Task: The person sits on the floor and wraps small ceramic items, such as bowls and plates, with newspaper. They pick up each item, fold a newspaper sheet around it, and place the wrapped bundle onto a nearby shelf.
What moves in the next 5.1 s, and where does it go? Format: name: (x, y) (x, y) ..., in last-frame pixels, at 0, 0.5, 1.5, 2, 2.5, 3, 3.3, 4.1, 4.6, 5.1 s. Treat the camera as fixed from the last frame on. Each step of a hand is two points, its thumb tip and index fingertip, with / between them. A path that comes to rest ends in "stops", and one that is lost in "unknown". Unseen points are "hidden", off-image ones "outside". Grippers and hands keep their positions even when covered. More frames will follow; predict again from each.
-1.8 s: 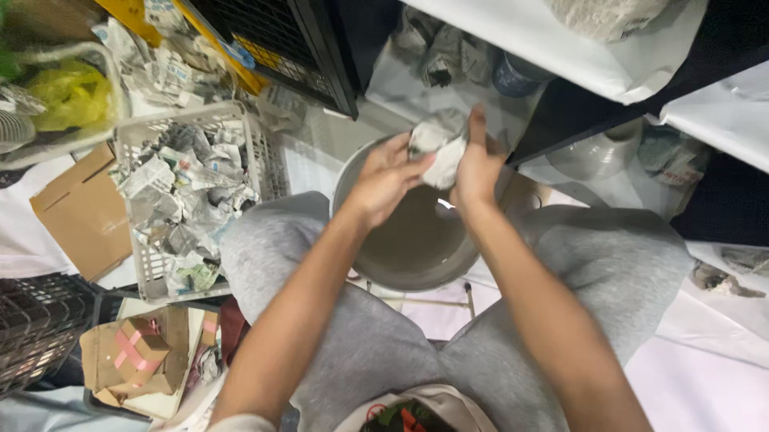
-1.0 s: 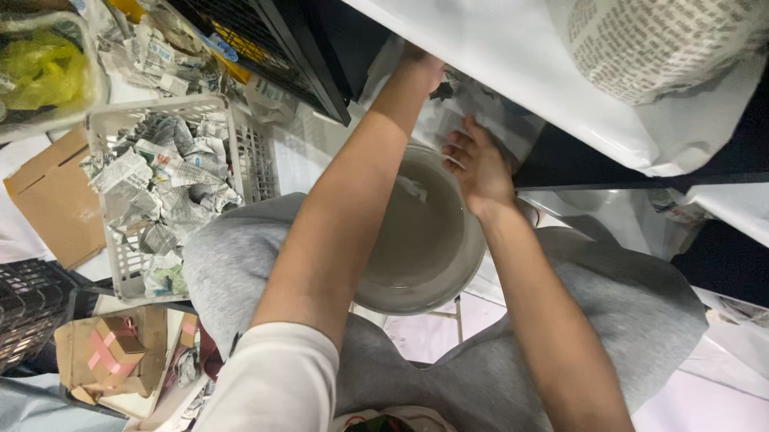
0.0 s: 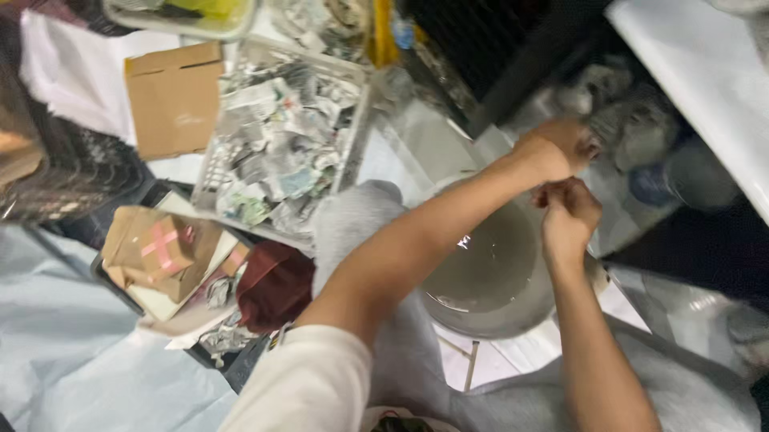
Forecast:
long newspaper strip with blue headline: (288, 138) (288, 138) (335, 115) (238, 154) (159, 127) (350, 255) (351, 260) (358, 270) (332, 237) (297, 229)
left hand: (587, 153)/(582, 149) (298, 156)/(290, 144) (340, 148)/(334, 119) (220, 166)/(213, 166) (125, 135)/(131, 119) (332, 300)/(351, 270) (312, 307)/(322, 280) (243, 207)/(240, 190) (238, 198)/(228, 179) (333, 338)/(328, 293)
right hand: (553, 183)/(547, 182) (393, 176)/(396, 181) (329, 217)/(322, 198) (329, 220)/(323, 202) (320, 231)/(314, 212) (369, 255)/(375, 219) (429, 250)/(433, 234) (444, 333)/(464, 291) (364, 342)/(375, 312) (389, 328)/(390, 307)

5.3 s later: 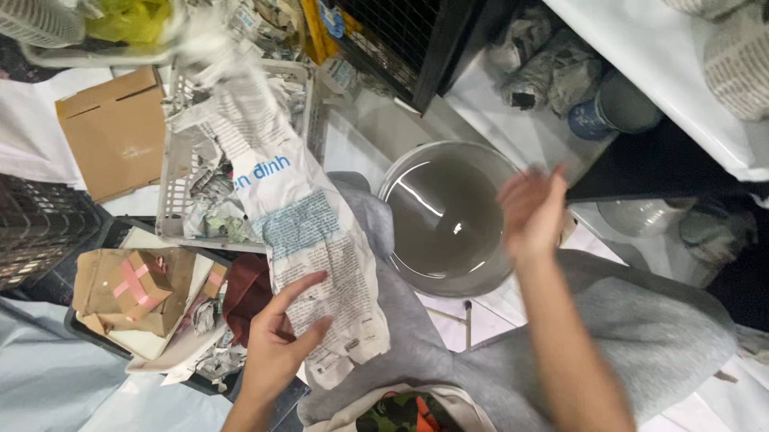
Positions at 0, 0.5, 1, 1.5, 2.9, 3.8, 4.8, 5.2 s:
long newspaper strip with blue headline: (288, 216) (284, 194) (284, 189) (296, 191) (332, 208) (335, 263) (330, 288) (314, 289)
blue-rimmed ceramic plate: (627, 102) (627, 102) (576, 94) (547, 145) hidden (568, 153) stops
small white ceramic dish: hidden hidden hidden (615, 103) (540, 142) (353, 328) (352, 361) (352, 361)
left hand: (331, 323)/(320, 275) (337, 321)/(326, 281) (343, 321)/(329, 276) (345, 329)/(331, 277) (343, 320)/(309, 246) (320, 367)/(299, 337) (335, 375)/(332, 367) (334, 366)/(323, 368)
right hand: (565, 171)/(529, 171) (604, 107)/(587, 114) (562, 122)/(552, 135) (539, 160)/(532, 170) (543, 173)/(531, 194) (377, 348)/(383, 358) (375, 377)/(387, 378) (399, 359)/(404, 341)

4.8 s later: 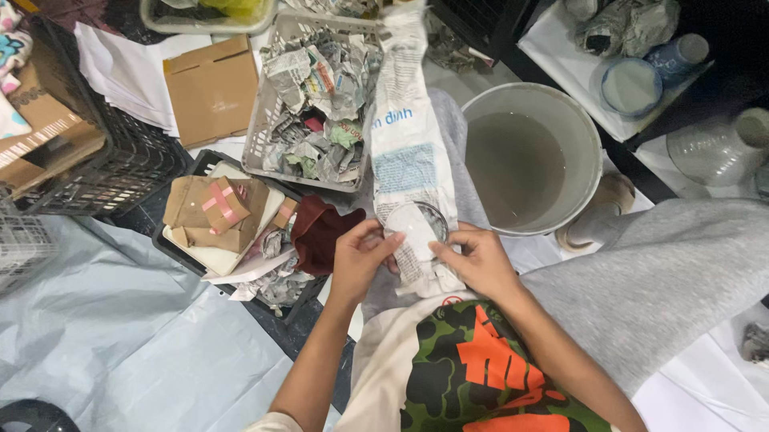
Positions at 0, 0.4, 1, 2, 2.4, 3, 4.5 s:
long newspaper strip with blue headline: (405, 162) (392, 160) (394, 154) (384, 158) (408, 159) (383, 182) (424, 194)
small white ceramic dish: (416, 229) (416, 228) (415, 231) (419, 221) (430, 235) (429, 250) hidden
left hand: (400, 239)/(396, 234) (398, 235)/(388, 236) (400, 236)/(393, 232) (406, 240)/(400, 237) (419, 251)/(412, 248) (414, 257)/(408, 226) (424, 262)/(430, 242)
right hand: (434, 248)/(443, 255) (458, 230)/(463, 218) (443, 242)/(441, 213) (429, 257)/(431, 243) (440, 241)/(446, 225) (444, 254)/(458, 243) (458, 303)/(454, 274)

